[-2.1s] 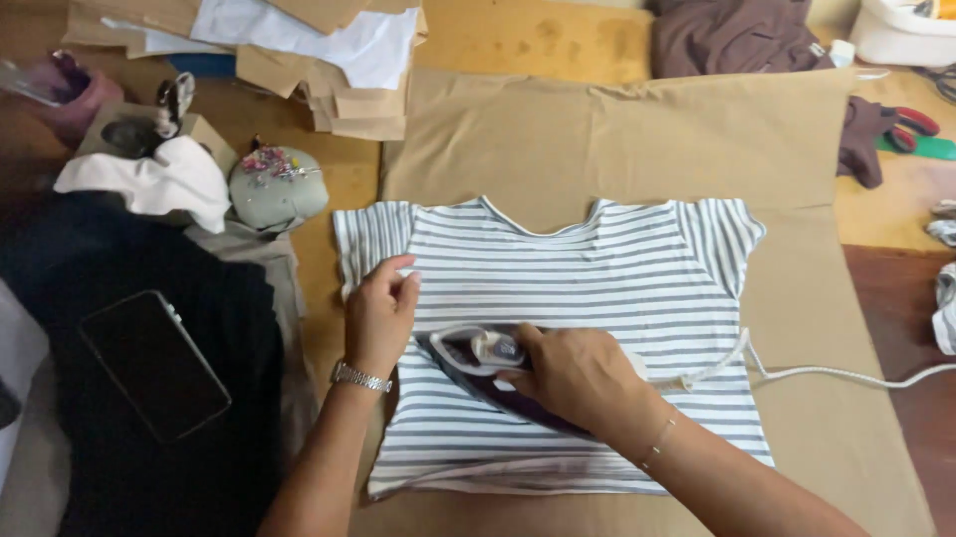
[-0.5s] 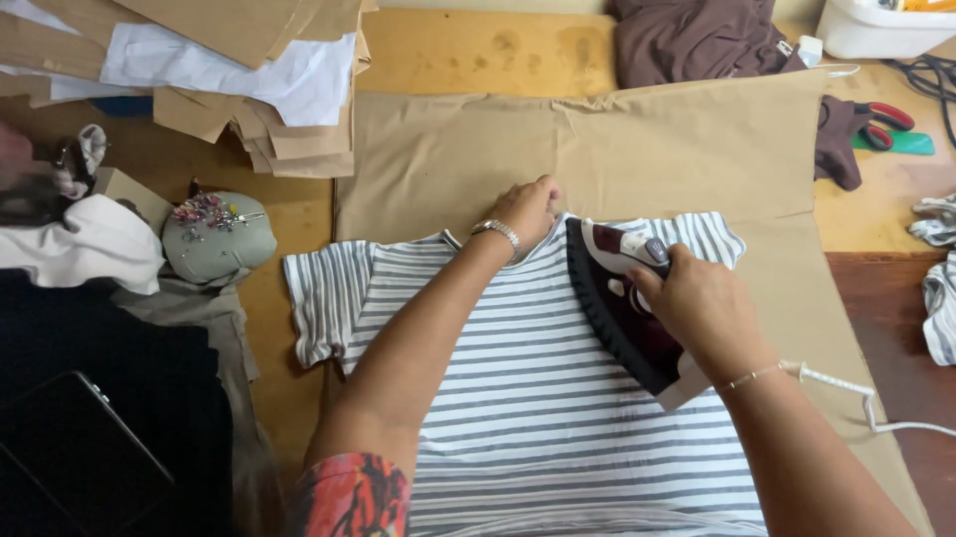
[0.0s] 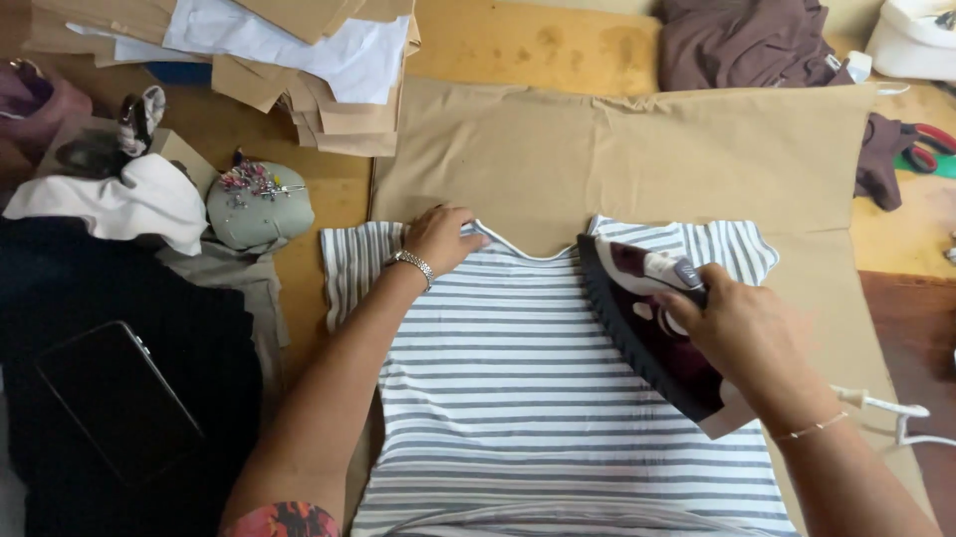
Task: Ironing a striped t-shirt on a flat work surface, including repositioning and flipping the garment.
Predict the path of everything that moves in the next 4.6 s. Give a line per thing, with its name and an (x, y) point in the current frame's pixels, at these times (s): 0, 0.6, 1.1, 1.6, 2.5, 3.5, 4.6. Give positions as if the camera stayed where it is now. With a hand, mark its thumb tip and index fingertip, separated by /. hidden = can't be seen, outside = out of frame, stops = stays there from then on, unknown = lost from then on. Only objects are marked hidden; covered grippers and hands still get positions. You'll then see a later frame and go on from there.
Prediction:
purple and white steam iron: (660, 328) (609, 301) (568, 300) (667, 306) (702, 331) (713, 373) outside
grey and white striped t-shirt: (556, 380) (556, 380) (556, 380) (556, 380) (556, 380) (556, 380) (580, 414)
left hand: (488, 234)/(472, 227) (453, 221)/(445, 224) (444, 218)/(440, 225) (444, 218)/(438, 229) (460, 234)/(445, 221) (681, 520)/(694, 499) outside
right hand: (656, 290)/(707, 303) (605, 273)/(634, 259) (567, 275)/(600, 260) (676, 269)/(718, 285) (718, 295)/(754, 298) (719, 364)/(748, 328) outside/(849, 531)

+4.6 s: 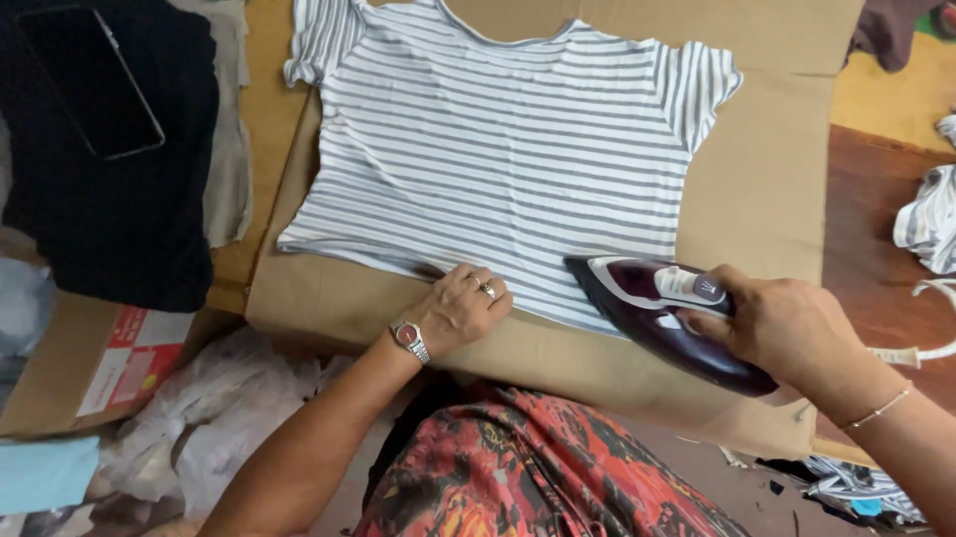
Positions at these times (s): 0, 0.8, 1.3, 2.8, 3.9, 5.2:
purple and white steam iron: (680, 321) (633, 317) (708, 347) (687, 335) (442, 260) (635, 78)
left hand: (488, 284)/(497, 297) (364, 253)/(378, 264) (533, 291)/(546, 288) (500, 259)/(510, 262) (276, 234)/(275, 244) (272, 249)/(294, 253)
right hand: (690, 326)/(713, 299) (647, 331)/(669, 297) (723, 345)/(770, 327) (701, 345)/(731, 325) (436, 266)/(465, 236) (644, 23)/(681, 43)

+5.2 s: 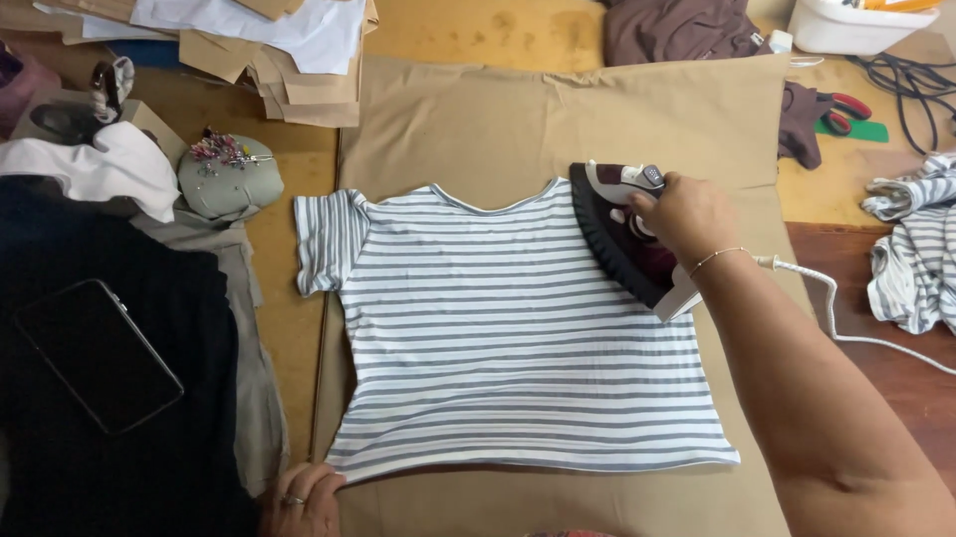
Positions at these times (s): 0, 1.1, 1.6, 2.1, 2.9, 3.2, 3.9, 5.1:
purple and white steam iron: (630, 236) (749, 415) (829, 369) (845, 341) (872, 293) stops
grey and white striped t-shirt: (520, 328) (513, 330) (529, 331) (529, 331) (529, 331) (522, 325) (637, 229) (569, 367)
left hand: (317, 481)/(342, 479) (318, 483)/(345, 484) (323, 490)/(348, 487) (327, 491)/(344, 483) (391, 228)/(394, 200) (404, 217)/(383, 213) (382, 295)/(384, 265) outside/(405, 509)
right hand: (632, 199)/(664, 206) (749, 375)/(788, 382) (853, 354)/(858, 364) unknown

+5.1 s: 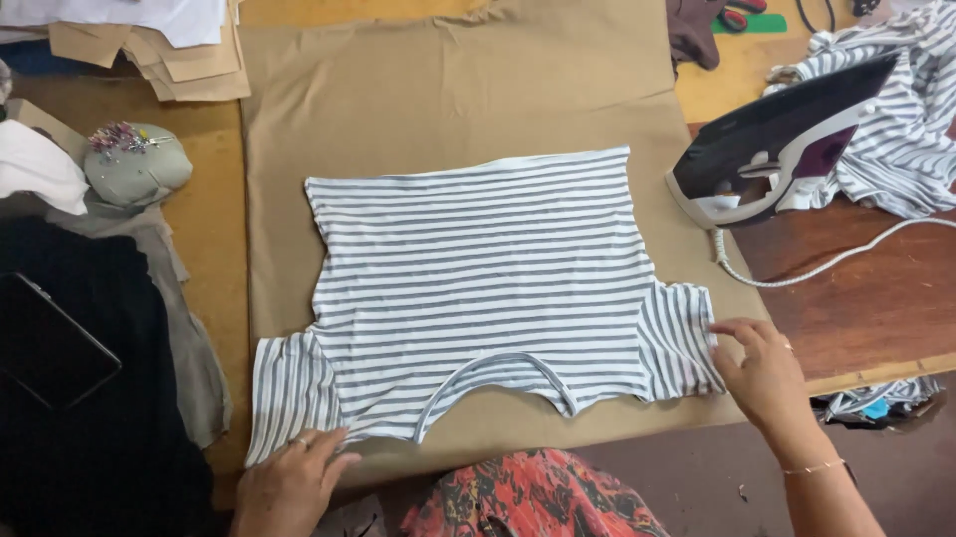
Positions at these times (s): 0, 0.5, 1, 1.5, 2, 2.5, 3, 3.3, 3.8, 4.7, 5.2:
purple and white steam iron: (780, 146) (780, 146) (733, 130) (566, 186) (574, 159) (480, 155) (359, 173) (356, 174) (352, 202) (329, 288) (347, 190)
left hand: (355, 453)/(346, 426) (357, 387)/(314, 346) (334, 253)/(308, 242) (486, 172)/(484, 155) (486, 168)/(482, 154) (342, 178)/(322, 176) (306, 164)/(304, 148) (331, 255)/(309, 253) (294, 333)/(295, 347) (292, 360)/(288, 362) (294, 358)/(288, 362)
right hand: (718, 346)/(710, 328) (732, 287)/(765, 268) (753, 137)/(750, 146) (563, 193)/(597, 176) (582, 174)/(605, 147) (486, 173)/(519, 151) (357, 178)/(386, 147) (340, 170)/(370, 141) (337, 188)/(367, 163) (342, 286)/(372, 246) (329, 169)/(359, 141)

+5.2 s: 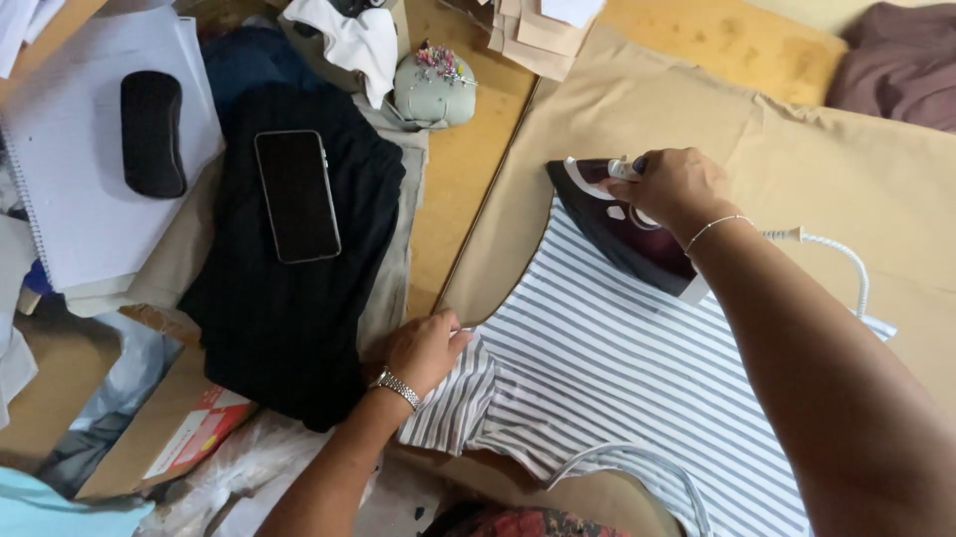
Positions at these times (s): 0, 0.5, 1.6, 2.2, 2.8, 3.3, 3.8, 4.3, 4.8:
purple and white steam iron: (627, 227) (702, 401) (836, 393) (839, 516) outside (690, 445) (602, 432) (588, 391) (516, 369)
grey and white striped t-shirt: (657, 358) (657, 358) (657, 358) (657, 358) (657, 358) (657, 358) (669, 336) (669, 315) (677, 338)
left hand: (468, 337)/(456, 334) (482, 331)/(475, 316) (646, 283)/(614, 226) outside outside (457, 444)/(463, 448) (424, 383)/(439, 379) (450, 320)/(459, 310) (440, 303)/(434, 304)
right hand: (605, 191)/(641, 179) (688, 400)/(718, 380) (818, 358)/(870, 388) (814, 478)/(874, 512) outside (677, 440)/(732, 423) (601, 468)/(591, 392) (578, 397)/(618, 366) (491, 368)/(526, 340)

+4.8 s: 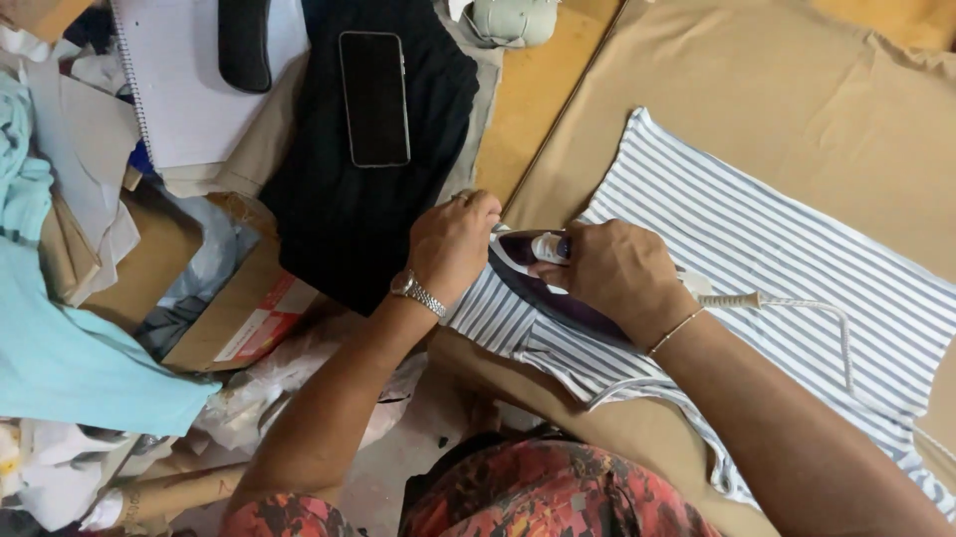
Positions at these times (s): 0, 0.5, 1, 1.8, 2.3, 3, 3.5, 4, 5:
purple and white steam iron: (568, 283) (752, 351) outside outside outside stops
grey and white striped t-shirt: (732, 283) (727, 312) (727, 312) (727, 312) (727, 312) outside (765, 271) (723, 252) (702, 306)
left hand: (498, 215)/(491, 216) (567, 315)/(558, 320) (592, 356)/(594, 337) (600, 357)/(599, 332) (556, 353)/(578, 348) (686, 355)/(674, 342) (617, 238)/(589, 261) (569, 290)/(565, 279) (731, 200)/(751, 184)
right hand: (543, 277)/(580, 257) (727, 333)/(788, 339) (941, 489)/outside outside outside unknown

